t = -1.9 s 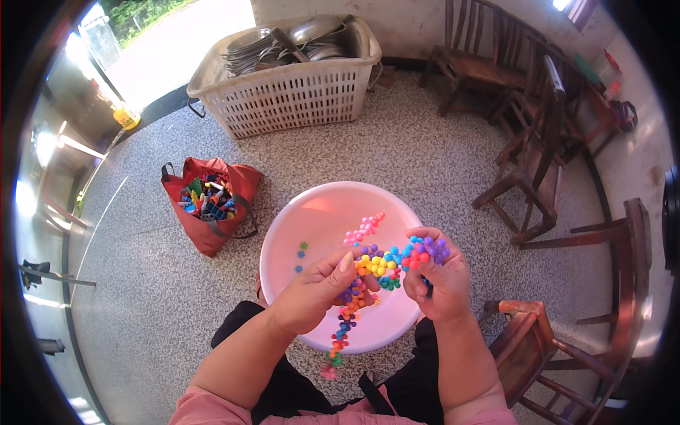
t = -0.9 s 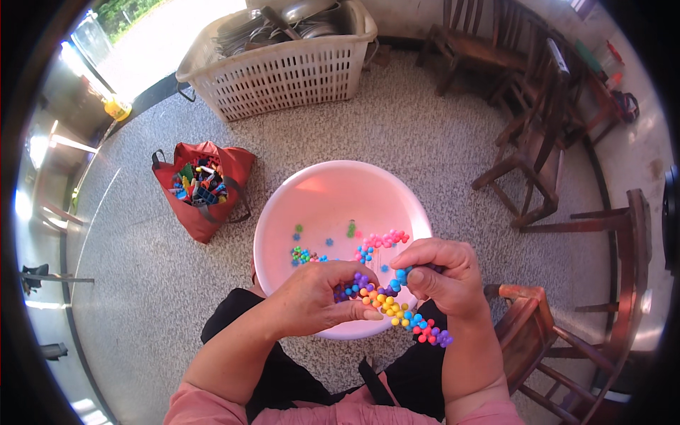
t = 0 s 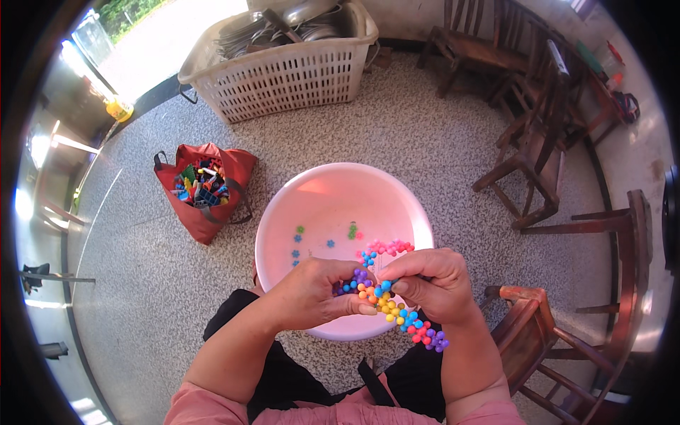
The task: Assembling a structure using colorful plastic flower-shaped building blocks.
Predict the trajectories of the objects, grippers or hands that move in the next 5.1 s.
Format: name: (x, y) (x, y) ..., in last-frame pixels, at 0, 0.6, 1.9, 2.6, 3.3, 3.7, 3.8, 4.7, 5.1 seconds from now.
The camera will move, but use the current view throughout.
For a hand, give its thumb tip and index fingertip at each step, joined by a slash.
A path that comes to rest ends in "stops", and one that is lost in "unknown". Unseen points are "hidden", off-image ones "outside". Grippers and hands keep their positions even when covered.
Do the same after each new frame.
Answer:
colorful flower block structure: (376, 295) (372, 290) (346, 244) (363, 253) (347, 235) (343, 230) (344, 230) (338, 231) (342, 237)
left hand: (375, 313)/(368, 290) (368, 304)/(359, 284) (332, 212)/(351, 221) (373, 258)/(369, 247) (347, 232)/(334, 190) (358, 239)/(344, 194) (355, 238)/(341, 194) (345, 236)/(335, 211) (352, 245)/(347, 218)
right hand: (392, 288)/(385, 275) (390, 281)/(381, 270) (395, 211)/(375, 212) (386, 211)/(373, 208) (379, 234)/(371, 231) (378, 238)/(372, 226) (380, 236)/(373, 224) (365, 251)/(357, 243) (410, 217)/(390, 218)

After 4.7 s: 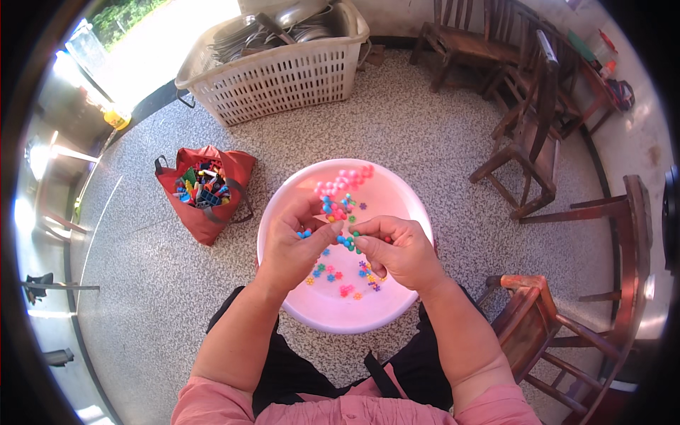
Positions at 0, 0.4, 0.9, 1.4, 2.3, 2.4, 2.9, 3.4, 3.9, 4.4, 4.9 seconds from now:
colorful flower block structure: (336, 221) (339, 226) (337, 227) (341, 233) (344, 239) (344, 239) (347, 251) (344, 263) (343, 268) (346, 261) (344, 251)
left hand: (342, 225)/(333, 203) (349, 234)/(344, 209) (344, 234)/(343, 216) (347, 240)/(346, 222) (354, 250)/(356, 232) (352, 248)/(353, 230) (355, 258)/(364, 239) (358, 263)/(361, 251) (360, 260)/(361, 253) (358, 249)/(357, 241) (355, 244)/(351, 226)
right hand: (362, 239)/(355, 232) (403, 204)/(385, 206) (395, 209)/(378, 207) (382, 216)/(370, 218) (379, 217)/(368, 221) (374, 221)/(363, 223) (382, 230)/(363, 223) (358, 242)/(351, 237) (382, 219)/(369, 215) (367, 230)/(365, 224) (353, 228)/(354, 223)

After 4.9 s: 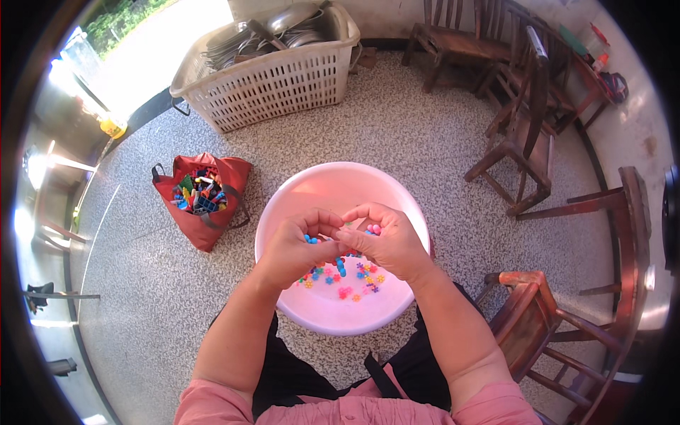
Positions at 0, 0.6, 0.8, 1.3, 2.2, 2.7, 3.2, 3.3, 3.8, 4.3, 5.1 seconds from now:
colorful flower block structure: (338, 253) (340, 251) (337, 251) (330, 239) (331, 243) (316, 238) (322, 204) (319, 212) (333, 246) (332, 244) (323, 252)
left hand: (348, 246)/(344, 228) (349, 246)/(348, 236) (344, 244)/(341, 227) (329, 218)/(331, 211) (317, 217)/(328, 209) (295, 214)/(317, 210) (336, 232)/(309, 179) (348, 244)/(313, 183) (350, 256)/(355, 225) (333, 250)/(354, 240) (341, 244)/(343, 233)
right hand: (346, 230)/(347, 225) (352, 225)/(353, 233) (354, 224)/(352, 232) (361, 232)/(359, 226) (342, 226)/(343, 223) (350, 236)/(346, 229) (338, 236)/(338, 224) (331, 249)/(332, 231) (367, 210)/(360, 208) (382, 193)/(365, 205) (350, 229)/(353, 227)

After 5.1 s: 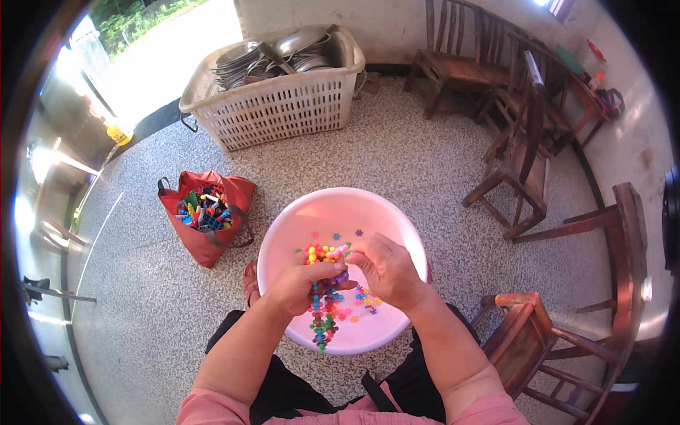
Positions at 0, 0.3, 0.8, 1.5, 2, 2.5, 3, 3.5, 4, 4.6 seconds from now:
colorful flower block structure: (326, 274) (325, 268) (326, 267) (328, 276) (326, 277) (321, 282) (319, 287) stops
left hand: (343, 268)/(346, 257) (342, 259)/(344, 250) (352, 269)/(345, 258) (348, 271)/(352, 268) (354, 279)/(349, 263) (344, 264)/(346, 263) (345, 268)/(351, 267) (340, 263)/(346, 265) (335, 267)/(342, 273) (336, 263)/(341, 267)
right hand: (352, 254)/(355, 252) (367, 233)/(360, 242) (353, 250)/(348, 246) (361, 250)/(351, 247) (351, 253)/(352, 255) (361, 241)/(357, 246) (360, 244)/(357, 252) (350, 255)/(347, 256) (367, 243)/(361, 252) (352, 254)/(342, 252)

